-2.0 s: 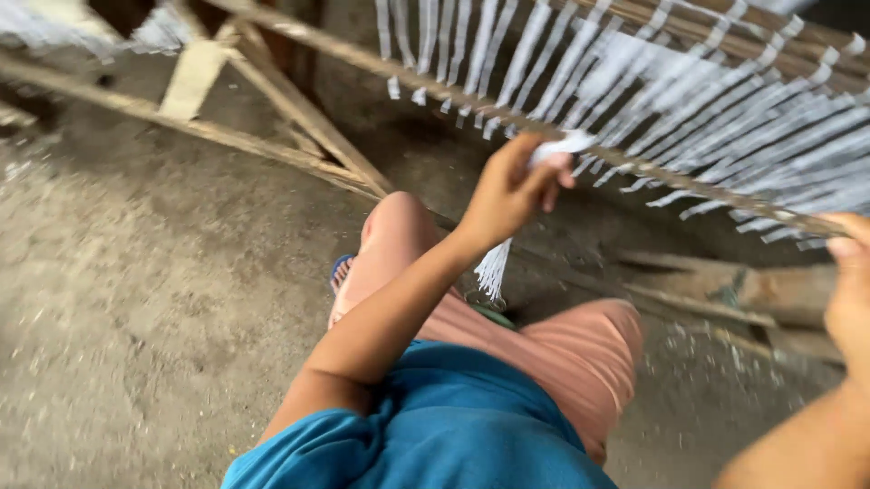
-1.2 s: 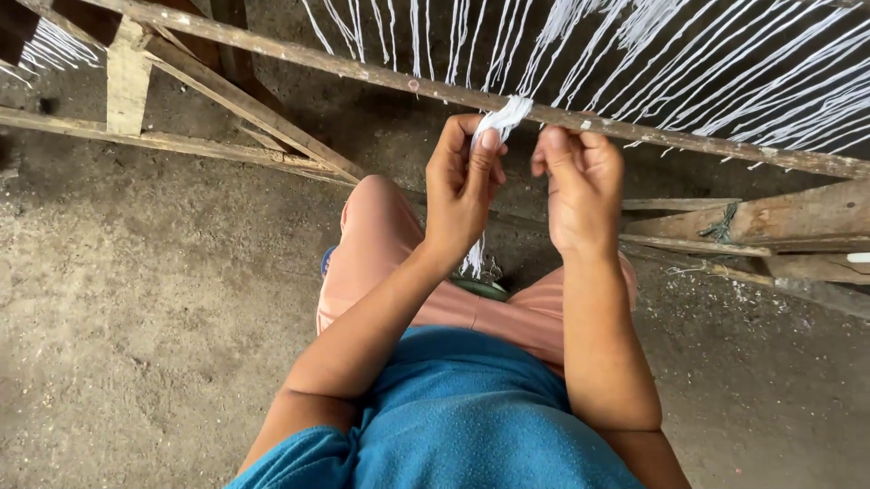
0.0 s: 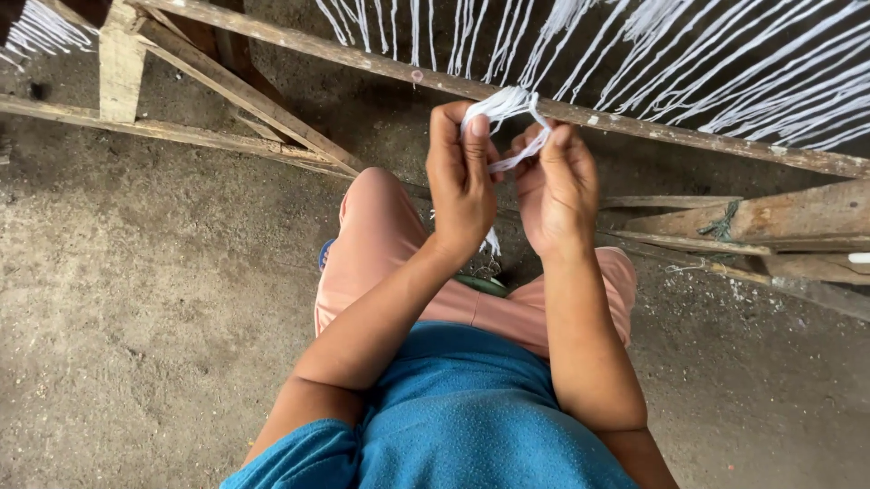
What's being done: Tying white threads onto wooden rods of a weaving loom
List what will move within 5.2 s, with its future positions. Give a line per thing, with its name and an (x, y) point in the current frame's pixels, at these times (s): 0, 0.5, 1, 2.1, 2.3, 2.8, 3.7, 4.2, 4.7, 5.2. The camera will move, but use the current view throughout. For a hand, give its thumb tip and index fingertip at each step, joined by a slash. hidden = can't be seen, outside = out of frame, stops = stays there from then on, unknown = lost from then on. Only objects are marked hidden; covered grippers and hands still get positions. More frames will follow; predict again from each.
bundle of white threads: (495, 109) (488, 120) (492, 135) (462, 129) (444, 126) (430, 128) (481, 111) (481, 112) (481, 111) (459, 107)
left hand: (476, 126)/(485, 118) (492, 146)/(494, 133) (521, 191)/(518, 188) (469, 170)/(482, 151) (459, 157)/(479, 133) (443, 160)/(458, 142) (480, 138)/(487, 129) (485, 138)/(488, 139) (481, 138)/(488, 133) (471, 131)/(472, 118)
right hand: (560, 132)/(538, 132) (603, 151)/(579, 142) (527, 172)/(536, 166) (581, 139)/(557, 150) (701, 158)/(673, 169) outside (529, 177)/(522, 178) (555, 116)/(541, 116) (548, 118)/(562, 117) (761, 154)/(730, 178)

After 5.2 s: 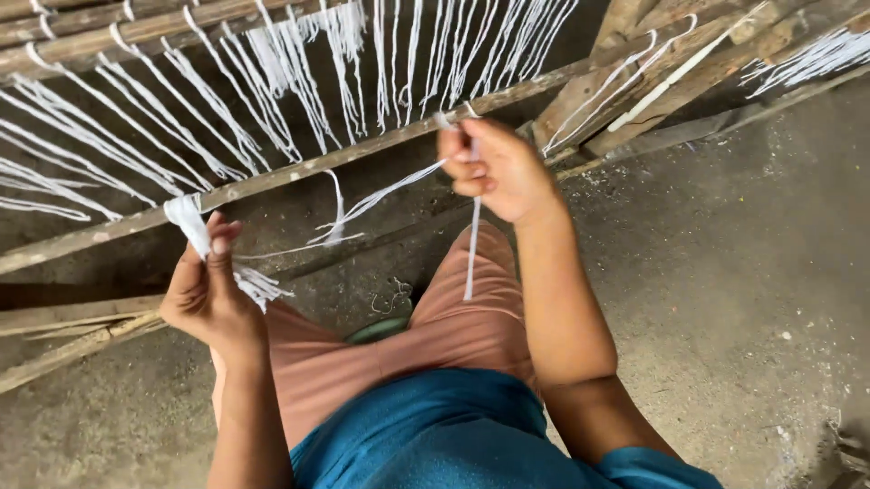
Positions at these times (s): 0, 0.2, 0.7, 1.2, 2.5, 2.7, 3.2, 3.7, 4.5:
bundle of white threads: (193, 228) (193, 229) (195, 226) (195, 230) (200, 209) (204, 215) (181, 223) (180, 225) (200, 218)
left hand: (221, 241)/(216, 228) (223, 240)/(214, 223) (228, 238)/(217, 222) (229, 244)/(227, 236) (203, 227)/(215, 221) (228, 230)/(225, 222) (202, 230)/(206, 228) (197, 234)/(205, 235) (213, 236)/(201, 229)
right hand: (463, 121)/(455, 151) (531, 106)/(527, 122) (585, 81)/(580, 97) (569, 81)/(548, 104) (303, 178)/(292, 178) (242, 222)/(236, 194) (427, 130)/(405, 147) (505, 101)/(486, 123) (325, 250)/(316, 254)

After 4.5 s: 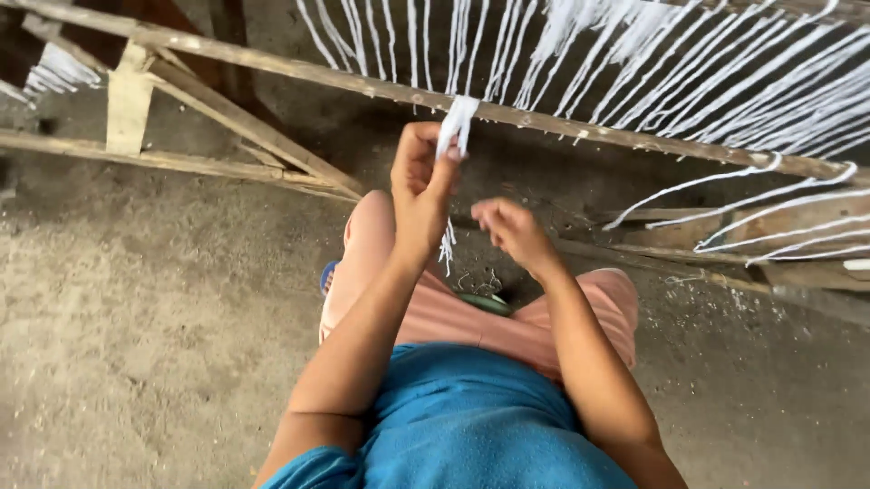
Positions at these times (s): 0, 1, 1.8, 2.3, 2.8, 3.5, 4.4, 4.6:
bundle of white threads: (455, 129) (456, 128) (424, 117) (425, 122) (430, 120) (424, 119) (427, 113) (431, 111)
left hand: (454, 149)/(450, 138) (450, 153)/(456, 157) (431, 130)/(436, 137) (430, 137)/(432, 131) (427, 139)/(431, 132) (429, 139)/(430, 130) (429, 131)/(430, 125) (418, 128)/(429, 123)
right hand: (488, 212)/(476, 211) (465, 137)/(464, 134) (680, 152)/(623, 168) (524, 212)/(524, 227) (467, 124)/(465, 118) (543, 136)/(503, 146) (453, 254)/(468, 251) (439, 219)/(447, 235)

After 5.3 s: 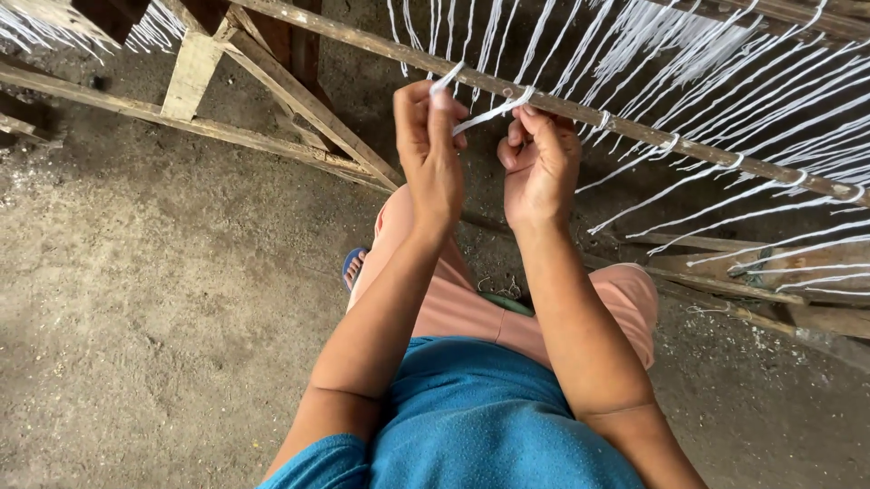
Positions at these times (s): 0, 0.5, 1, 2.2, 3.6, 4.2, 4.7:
bundle of white threads: (446, 79) (466, 103) (443, 84) (445, 89) (366, 48) (362, 61) (347, 37)
left hand: (439, 96)/(449, 100) (499, 130)/(496, 135) (480, 105)/(460, 102) (451, 110)/(464, 102) (356, 64)/(365, 72) (352, 82)/(356, 83) (323, 48)/(328, 54)
right hand: (525, 114)/(523, 112) (518, 117)/(517, 122) (522, 116)/(526, 111) (525, 109)/(489, 113) (425, 101)/(412, 114) (435, 221)/(443, 237) (376, 79)/(364, 79)

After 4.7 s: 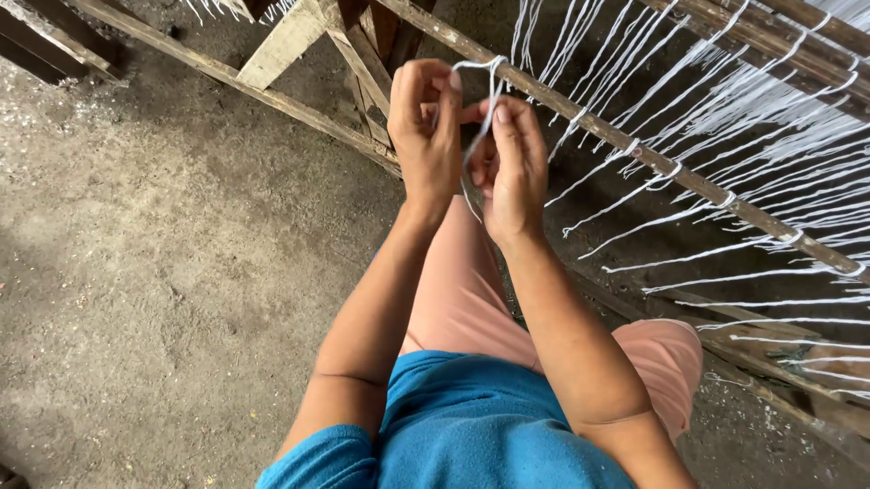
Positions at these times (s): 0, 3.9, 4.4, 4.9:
smooth brown wooden rod: hidden hidden (717, 26) (680, 107)
thick bundle of white threads: hidden outside (745, 317) (726, 186)
left hand: (452, 76)/(455, 82) outside outside (732, 204)/(723, 205)

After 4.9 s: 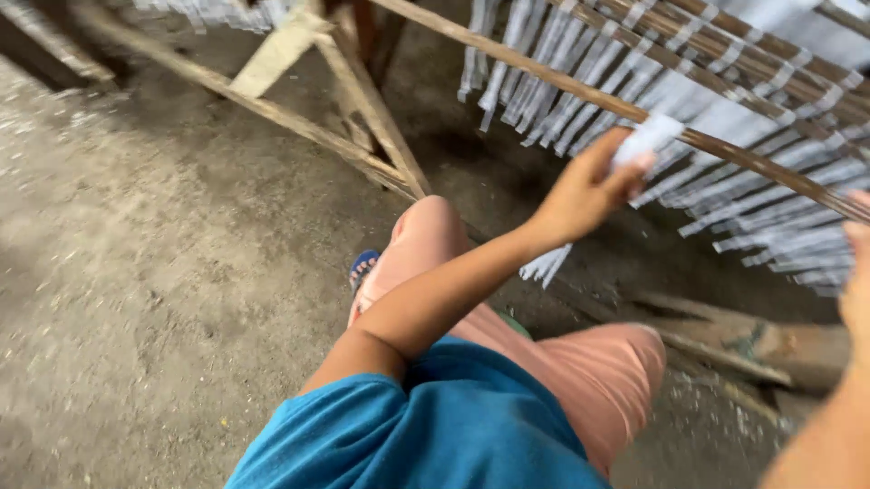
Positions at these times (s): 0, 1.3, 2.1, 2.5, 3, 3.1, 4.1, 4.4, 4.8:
smooth brown wooden rod: (625, 110) (639, 176) stops
thick bundle of white threads: (642, 147) (612, 142) (586, 142) (574, 141) (574, 144) (575, 146) (614, 142) (606, 137) (592, 137)
left hand: (646, 160)/(642, 165) (597, 162)/(603, 166) (589, 161)/(574, 168) (578, 161)/(568, 166) (575, 167)/(562, 176) (579, 171)/(563, 177) (598, 161)/(606, 162) (597, 152)/(604, 149) (591, 157)/(580, 163)
right hand: (853, 228)/(849, 198) (703, 201)/(693, 189) outside outside outside outside (678, 176)/(663, 169) (658, 158)/(660, 152) outside/(860, 272)

